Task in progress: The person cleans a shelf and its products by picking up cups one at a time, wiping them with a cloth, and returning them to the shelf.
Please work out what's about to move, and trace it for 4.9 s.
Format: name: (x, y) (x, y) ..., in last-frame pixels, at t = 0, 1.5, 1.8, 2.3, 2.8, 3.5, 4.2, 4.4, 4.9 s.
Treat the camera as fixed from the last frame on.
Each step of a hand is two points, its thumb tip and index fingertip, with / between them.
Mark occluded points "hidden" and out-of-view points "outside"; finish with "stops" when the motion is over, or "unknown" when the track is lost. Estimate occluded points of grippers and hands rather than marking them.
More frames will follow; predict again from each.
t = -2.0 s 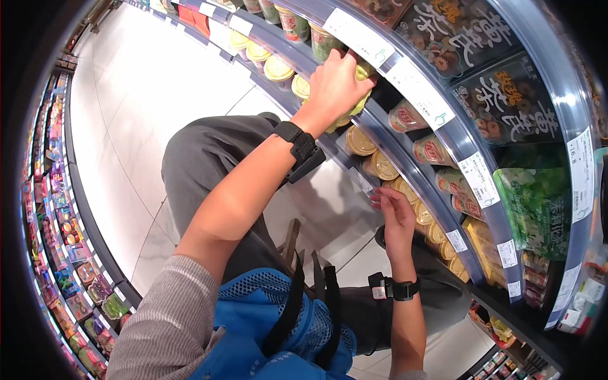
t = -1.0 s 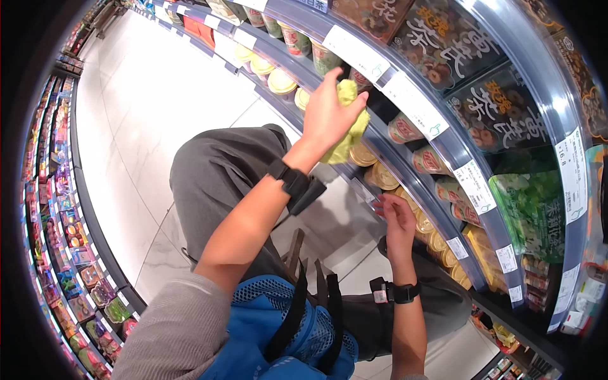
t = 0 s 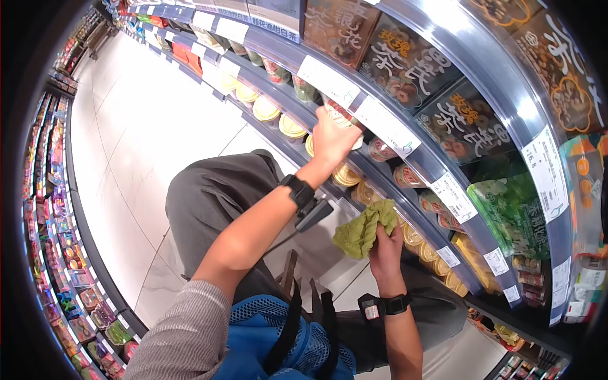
green cleaning cloth: (366, 230) (417, 229) (389, 229) (332, 266) (344, 278) (345, 268) (343, 256) stops
green milk tea cup with gold lid: (345, 120) (357, 237) (363, 212) (346, 187) (353, 203) (361, 180) (345, 144) (351, 136) (362, 130)
left hand: (363, 121)/(338, 110) (345, 226)/(367, 215) (351, 211)/(371, 208) (325, 169)/(353, 176) (359, 196)/(356, 175) (353, 168)/(361, 164) (353, 145)/(342, 126) (355, 131)/(350, 112) (356, 125)/(355, 115)
right hand: (376, 223)/(382, 208) (411, 225)/(410, 208) (395, 238)/(411, 219) (349, 249)/(344, 236) (342, 231)/(353, 205) (372, 215)/(368, 205) (355, 222)/(373, 205) (354, 224)/(366, 211) (357, 226)/(364, 217)

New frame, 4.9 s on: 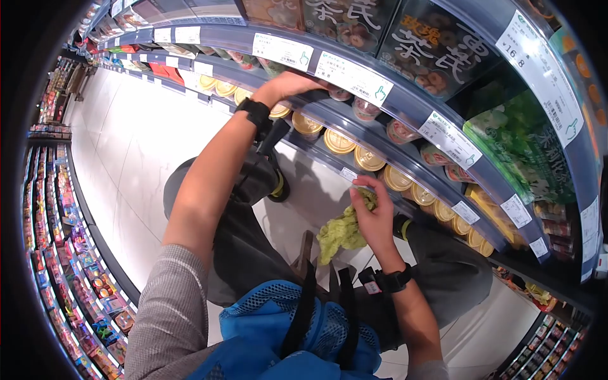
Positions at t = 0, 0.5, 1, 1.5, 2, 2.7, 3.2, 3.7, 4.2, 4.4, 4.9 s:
green cleaning cloth: (342, 231) (339, 231) (339, 232) (335, 232) (338, 233) (360, 222) (360, 224) (344, 213) (291, 203) (267, 194) (250, 189)
green milk tea cup with gold lid: (273, 67) (273, 67) (273, 67) (273, 67) (287, 74) (348, 188) (350, 189) (336, 177) (299, 165) (278, 160) (217, 161)
left hand: (331, 88)/(330, 80) (324, 93)/(327, 87) (334, 97)/(334, 90) (283, 72)/(249, 61) (288, 57)/(269, 55) (342, 206)/(354, 202) (346, 202)/(355, 204) (333, 197)/(336, 193) (288, 183)/(299, 178) (268, 177)/(281, 174) (221, 175)/(244, 168)
right hand: (353, 193)/(359, 181) (352, 191)/(356, 180) (351, 193)/(356, 181) (353, 189)/(355, 180) (360, 189)/(360, 181) (383, 204)/(386, 191) (356, 226)/(380, 196) (343, 215)/(366, 190) (293, 212)/(322, 188) (264, 204)/(296, 182) (259, 190)/(276, 173)

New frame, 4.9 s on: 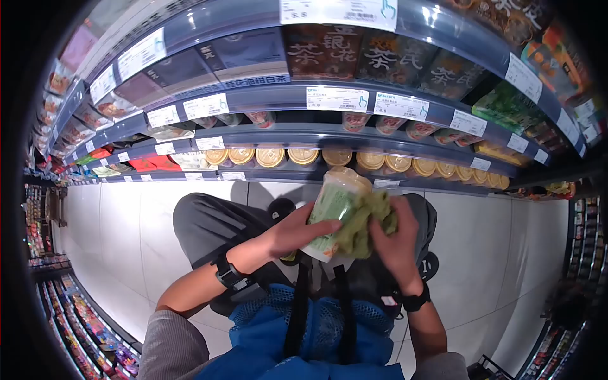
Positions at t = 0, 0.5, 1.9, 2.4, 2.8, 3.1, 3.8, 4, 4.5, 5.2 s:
green cleaning cloth: (366, 223) (380, 221) (452, 220) (453, 237) (410, 258) (439, 217) (373, 198) (362, 215) (353, 201) (350, 197)
green milk tea cup with gold lid: (333, 213) (357, 194) (430, 197) (434, 212) (396, 223) (372, 222) (343, 165) (340, 173) (302, 137) (314, 119)
left hand: (340, 223)/(337, 212) (356, 196)/(362, 183) (299, 300)/(299, 298) (309, 264)/(311, 259) (392, 221)/(401, 198) (367, 213)/(397, 202) (310, 132)/(360, 139) (322, 147)/(351, 155) (311, 115)/(308, 114) (310, 113)/(312, 105)
right hand: (372, 220)/(384, 200) (380, 230)/(393, 209) (448, 213)/(448, 186) (444, 228)/(454, 191) (424, 259)/(447, 206) (449, 187)/(447, 151) (378, 193)/(389, 153) (370, 207)/(366, 179) (362, 195)/(357, 172) (361, 194)/(359, 164)

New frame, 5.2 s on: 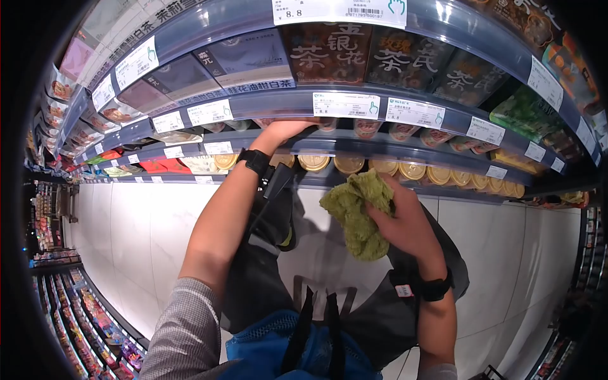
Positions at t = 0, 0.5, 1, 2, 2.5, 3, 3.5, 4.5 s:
green cleaning cloth: (359, 211) (356, 212) (357, 206) (320, 190) (390, 191) (380, 171) (372, 202) (357, 211)
green milk tea cup with gold lid: (263, 123) (263, 123) (266, 125) (335, 164) (345, 228) (349, 230) (350, 168) (313, 177)
left hand: (319, 118)/(322, 110) (329, 129)/(329, 124) (268, 133)/(249, 125) (321, 192)/(334, 183) (350, 231)/(354, 212) (317, 245)/(352, 221) (346, 188)/(338, 151) (316, 176)/(320, 171)
right hand: (370, 208)/(369, 175) (363, 205)/(363, 179) (367, 198)/(365, 172) (341, 215)/(339, 191) (387, 191)/(386, 169) (393, 194)/(379, 177) (364, 197)/(365, 177) (356, 206)/(349, 196)

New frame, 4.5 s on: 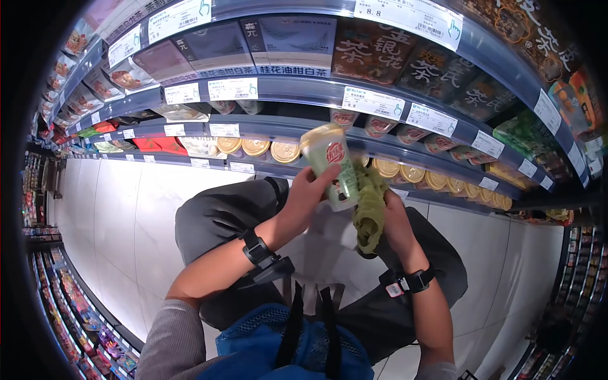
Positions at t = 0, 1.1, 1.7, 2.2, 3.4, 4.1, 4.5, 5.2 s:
green cleaning cloth: (369, 204) (368, 199) (366, 199) (369, 198) (403, 239) (434, 282) (357, 304) (346, 271)
green milk tea cup with gold lid: (332, 166) (300, 112) stops
green milk tea cup with gold lid: (251, 107) (251, 107) (251, 107) (256, 106) (341, 265) (355, 307) (345, 278) (328, 222)
left hand: (337, 166)/(337, 162) (307, 113)/(299, 97) (263, 112)/(246, 109) (261, 95)/(242, 91) (334, 288)/(349, 246) (347, 335)/(363, 292) (322, 296)/(343, 248) (333, 240)/(329, 210)
right hand: (369, 199)/(362, 190) (372, 197)/(370, 187) (370, 199)/(369, 188) (373, 199)/(372, 186) (380, 274)/(397, 261) (399, 317)/(421, 311) (353, 302)/(360, 279) (331, 268)/(346, 241)

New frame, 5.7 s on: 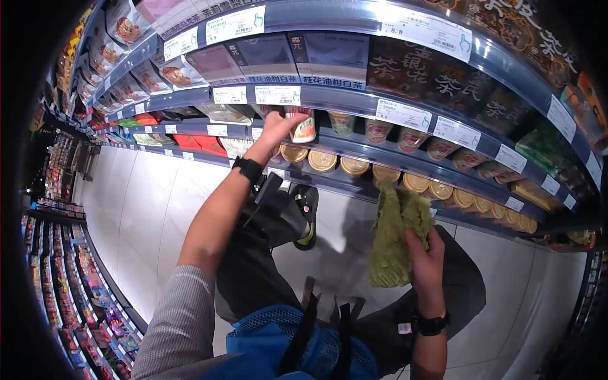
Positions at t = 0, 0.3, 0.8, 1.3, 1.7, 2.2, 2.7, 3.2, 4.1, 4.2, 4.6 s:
green cleaning cloth: (399, 233) (398, 223) (394, 223) (389, 224) (390, 227) (390, 227) (325, 251) (366, 279) (351, 293) (355, 268) (355, 278)
green milk tea cup with gold lid: (264, 111) (264, 111) (264, 111) (264, 111) (265, 112) (265, 119) (278, 193) (318, 342) (294, 345) (285, 328) (307, 300)
left hand: (304, 116)/(302, 111) (308, 110)/(307, 102) (305, 121)/(306, 116) (308, 123)/(307, 120) (272, 113)/(246, 110) (262, 107)/(265, 114) (332, 274)/(325, 239) (307, 315)/(325, 287) (292, 298)/(331, 298) (284, 290)/(324, 284) (326, 277)/(316, 236)

